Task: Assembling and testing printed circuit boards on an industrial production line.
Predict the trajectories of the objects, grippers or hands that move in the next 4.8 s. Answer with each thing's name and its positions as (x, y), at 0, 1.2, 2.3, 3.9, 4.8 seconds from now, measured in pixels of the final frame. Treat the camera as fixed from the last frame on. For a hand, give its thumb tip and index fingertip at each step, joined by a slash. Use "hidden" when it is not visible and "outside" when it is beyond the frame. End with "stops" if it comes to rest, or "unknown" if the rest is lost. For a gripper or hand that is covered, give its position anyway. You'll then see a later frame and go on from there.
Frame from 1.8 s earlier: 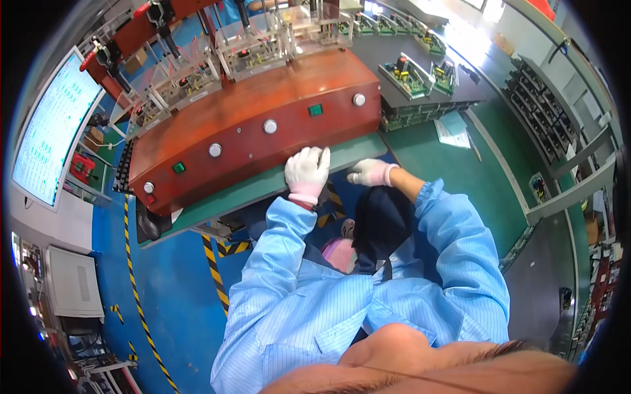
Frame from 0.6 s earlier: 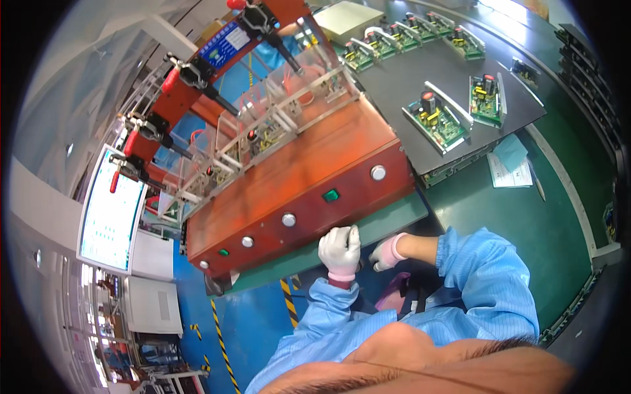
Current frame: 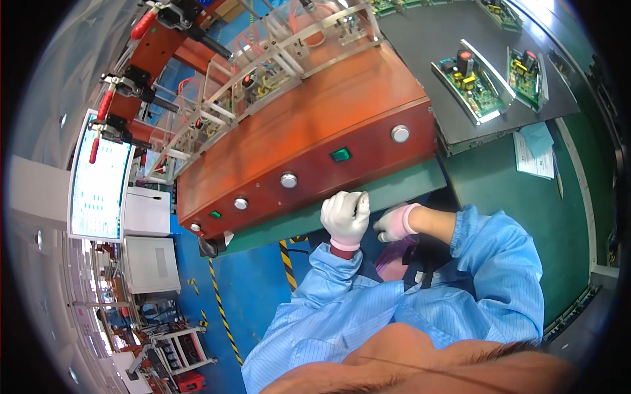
right hand: (382, 240)/(383, 235) (387, 237)/(389, 233) stops

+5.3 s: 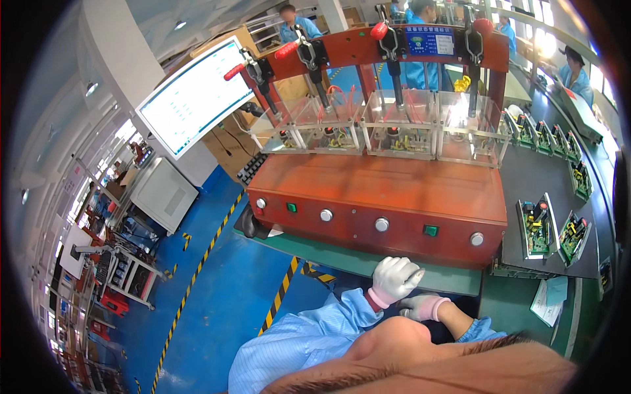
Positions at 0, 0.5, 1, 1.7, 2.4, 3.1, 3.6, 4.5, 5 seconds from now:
red-handled toggle clamp: (255, 71) (255, 71) (255, 71) (255, 71) (255, 71) (255, 71) (255, 71) (262, 87) (268, 84)
clear acrylic fixture cover: (279, 128) (279, 128) (279, 128) (279, 128) (279, 128) (279, 128) (279, 128) (279, 128) (282, 112)
left hand: (421, 270)/(416, 270) (421, 270)/(416, 270) (421, 270)/(416, 271) (422, 270)/(417, 269) (422, 270)/(417, 270) (419, 268)/(414, 269) (382, 269)/(380, 261) (306, 203)/(304, 176) (306, 170)/(302, 155)
right hand: (405, 314)/(400, 308) (404, 314)/(400, 308) (405, 315)/(401, 308) (404, 312)/(398, 307) (397, 307)/(392, 303) (394, 303)/(396, 307) (381, 298)/(383, 300) (237, 55)/(239, 45) (233, 41)/(244, 31)

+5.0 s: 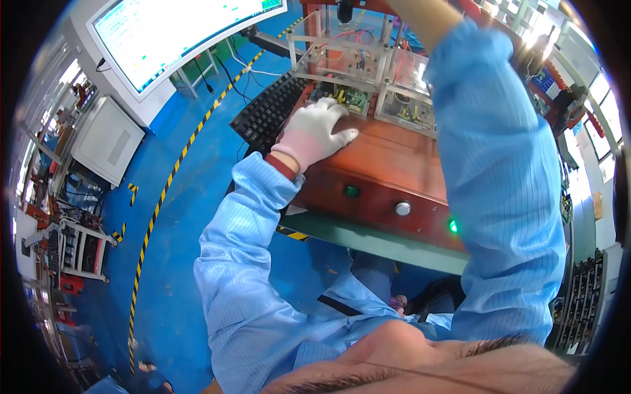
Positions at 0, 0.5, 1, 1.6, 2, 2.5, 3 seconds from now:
green circuit board with metal frame: (341, 98) (341, 146) (508, 264) (508, 345) stops
green circuit board with metal frame: (538, 237) (538, 237) (538, 237) (538, 237) (538, 237) (507, 212) (328, 138)
red-handled toggle clamp: (345, 8) outside outside outside outside hidden hidden
left hand: (347, 135)/(340, 113) (368, 196)/(363, 171) (401, 277)/(404, 267) (421, 282)/(424, 276) (407, 280)/(412, 273) (413, 273)/(420, 251) (344, 196)/(333, 157)
right hand: outside (318, 143)/(329, 125) (505, 274)/(515, 240) (530, 311)/(531, 312) (548, 246)/(547, 242) (533, 223)/(528, 220) (370, 148)/(368, 123)

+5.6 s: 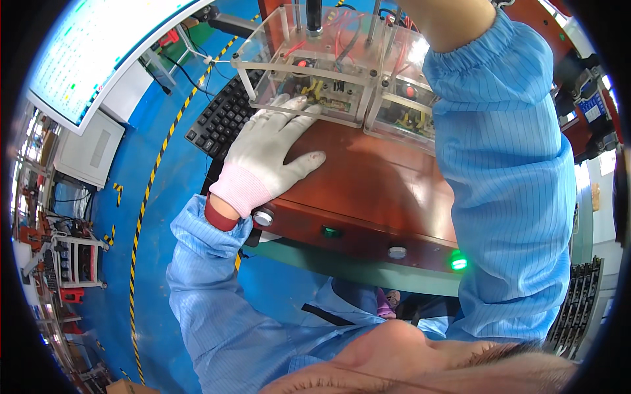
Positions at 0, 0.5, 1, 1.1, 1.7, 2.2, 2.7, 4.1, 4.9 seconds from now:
green circuit board with metal frame: (320, 93) (359, 120) stops
green circuit board with metal frame: (514, 179) (514, 179) (514, 179) (514, 179) (514, 179) (504, 193) (507, 237) (502, 346) (502, 346)
green circuit board with metal frame: (559, 275) (559, 275) (559, 275) (559, 275) (559, 275) (559, 275) (559, 275) (556, 270) (486, 179)
red-handled toggle clamp: hidden hidden hidden hidden (601, 127) (592, 104) (584, 85) stops
clear acrylic fixture cover: hidden hidden hidden hidden (541, 162) (541, 145) stops
left hand: (314, 154)/(315, 110) (312, 151)/(310, 108) (428, 243)/(443, 189) (486, 267)/(508, 221) (483, 234)/(490, 194) (470, 222)/(468, 191) (480, 266)/(489, 243) (451, 314)/(468, 302) (467, 238)/(482, 202)

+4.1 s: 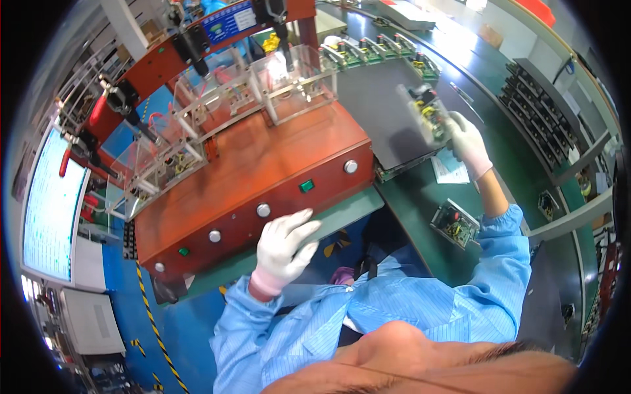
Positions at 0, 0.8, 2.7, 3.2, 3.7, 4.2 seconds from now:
green circuit board with metal frame: (428, 114) (236, 145) (238, 129) stops
clear acrylic fixture cover: (217, 97) (217, 97) hidden (242, 111) stops
left hand: (316, 244)/(317, 224) (283, 184)/(270, 153) (274, 171)/(258, 142) (310, 185)/(291, 142) (318, 204)/(325, 169) (401, 209)/(417, 217)
right hand: (447, 119)/(445, 127) (285, 151)/(274, 138) unknown

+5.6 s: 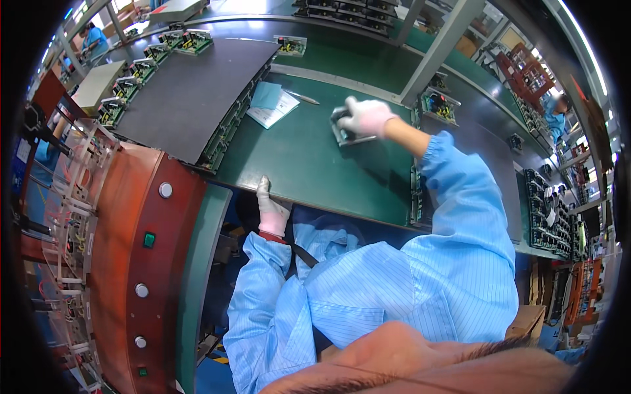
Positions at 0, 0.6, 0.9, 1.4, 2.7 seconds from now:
green circuit board with metal frame: (353, 126) (442, 127) stops
left hand: (261, 177)/(272, 170) (264, 178)/(274, 172) (269, 180)/(276, 174) (239, 259)/(236, 252) (195, 272)/(198, 275)
right hand: (342, 124)/(357, 112) (436, 117)/(445, 107) (374, 103)/(376, 95) (223, 249)/(221, 248) (255, 256)/(253, 252)

